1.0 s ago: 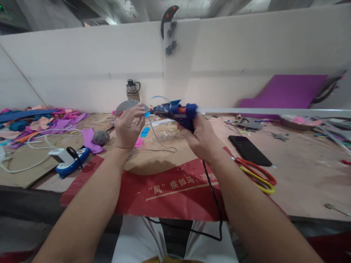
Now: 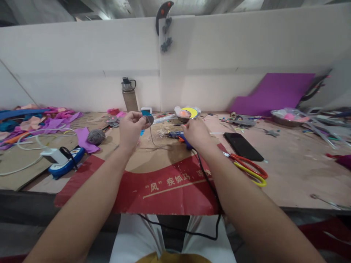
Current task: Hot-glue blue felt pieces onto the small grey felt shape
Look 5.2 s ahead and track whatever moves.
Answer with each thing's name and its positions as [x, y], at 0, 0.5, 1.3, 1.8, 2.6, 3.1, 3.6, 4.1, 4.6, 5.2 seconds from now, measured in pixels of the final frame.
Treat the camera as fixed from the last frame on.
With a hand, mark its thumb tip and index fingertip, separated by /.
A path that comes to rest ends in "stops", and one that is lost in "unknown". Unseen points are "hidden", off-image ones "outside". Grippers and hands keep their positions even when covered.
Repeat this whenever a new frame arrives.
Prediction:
grey felt crescent with blue pieces and string: [147, 121] [155, 124] [160, 128] [159, 128] [156, 124] [161, 124] [160, 124] [161, 127] stops
left hand: [146, 117]/[143, 117] [154, 118]/[151, 118] [156, 120]/[156, 120] [155, 119]/[154, 119] [154, 116]/[155, 115] [159, 118]/[160, 118] [160, 119]/[157, 120] [160, 117]/[160, 119] [159, 118]/[157, 122] [159, 118]/[155, 122]

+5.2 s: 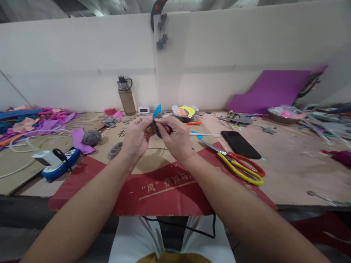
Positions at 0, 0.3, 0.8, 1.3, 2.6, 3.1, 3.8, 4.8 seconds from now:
grey felt crescent with blue pieces and string: [156, 128] [156, 129] [158, 132] [158, 132] [154, 136] [155, 137] [159, 134] [160, 133]
left hand: [154, 118]/[150, 122] [154, 119]/[150, 123] [155, 118]/[152, 122] [155, 118]/[152, 121] [153, 118]/[150, 123] [154, 119]/[153, 121] [152, 113]/[154, 122] [162, 120]/[161, 121]
right hand: [159, 125]/[154, 124] [159, 124]/[157, 125] [161, 119]/[163, 121] [160, 118]/[164, 118] [163, 118]/[164, 123] [161, 118]/[167, 124] [164, 116]/[171, 123] [166, 115]/[170, 121]

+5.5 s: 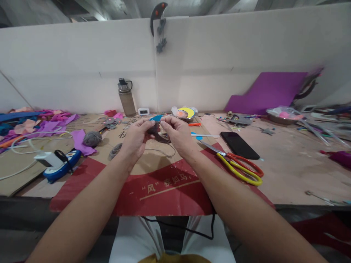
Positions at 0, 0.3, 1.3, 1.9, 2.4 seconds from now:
blue hot glue gun: hidden [167, 135] [177, 136] [175, 107] [176, 113]
grey felt crescent with blue pieces and string: [155, 130] [145, 127] [131, 119] [134, 119] [151, 122]
left hand: [156, 121]/[156, 122] [146, 118]/[145, 119] [134, 112]/[128, 114] [136, 112]/[131, 115] [153, 119]/[148, 120]
right hand: [161, 121]/[160, 125] [164, 120]/[163, 125] [181, 142]/[181, 142] [172, 124]/[172, 114] [156, 121]/[171, 114]

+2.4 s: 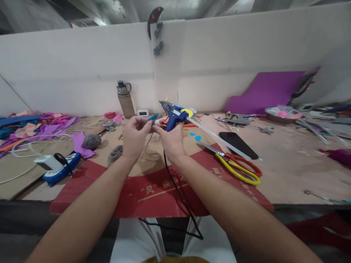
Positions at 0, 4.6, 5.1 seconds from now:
grey felt crescent with blue pieces and string: [149, 124] [135, 120] [133, 121]
left hand: [151, 121]/[146, 122] [133, 113]/[130, 116] [130, 113]/[126, 115]

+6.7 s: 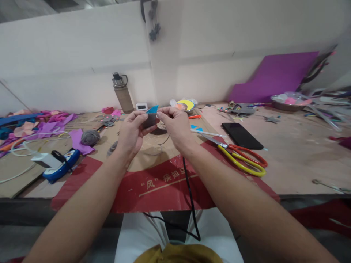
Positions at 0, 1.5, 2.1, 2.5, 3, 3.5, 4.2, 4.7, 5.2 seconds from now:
grey felt crescent with blue pieces and string: [150, 122] [157, 131] [159, 129] [157, 127] [155, 126] [146, 119] [124, 114] [146, 117] [151, 123]
left hand: [148, 115]/[143, 116] [159, 124]/[151, 119] [161, 122]/[161, 118] [160, 122]/[160, 118] [155, 117]/[152, 118] [140, 114]/[136, 115] [114, 110]/[111, 112] [142, 115]/[139, 116] [147, 117]/[143, 117]
right hand: [157, 112]/[156, 115] [156, 114]/[155, 118] [156, 116]/[154, 118] [156, 116]/[156, 119] [156, 117]/[155, 119] [155, 121]/[154, 119] [164, 127]/[167, 133] [147, 124]/[156, 120] [157, 116]/[158, 119]

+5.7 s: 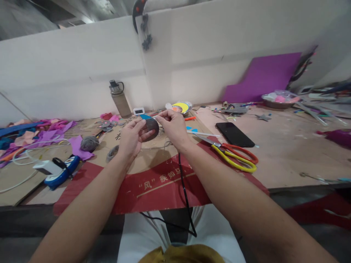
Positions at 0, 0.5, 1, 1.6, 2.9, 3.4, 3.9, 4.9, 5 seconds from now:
grey felt crescent with blue pieces and string: [151, 127] [134, 128] [125, 128] [126, 126] [149, 122] [148, 123] [148, 124] [146, 129] [146, 129]
left hand: [145, 121]/[144, 122] [124, 122]/[122, 120] [114, 123]/[113, 122] [116, 122]/[116, 122] [150, 146]/[156, 145] [151, 146]/[157, 146] [152, 146]/[158, 146] [147, 122]/[146, 123] [147, 122]/[146, 125]
right hand: [156, 116]/[158, 120] [157, 120]/[159, 125] [147, 131]/[150, 135] [148, 151]/[151, 155] [174, 101]/[155, 121] [174, 102]/[154, 122] [171, 103]/[154, 124] [151, 121]/[152, 126] [151, 122]/[151, 126]

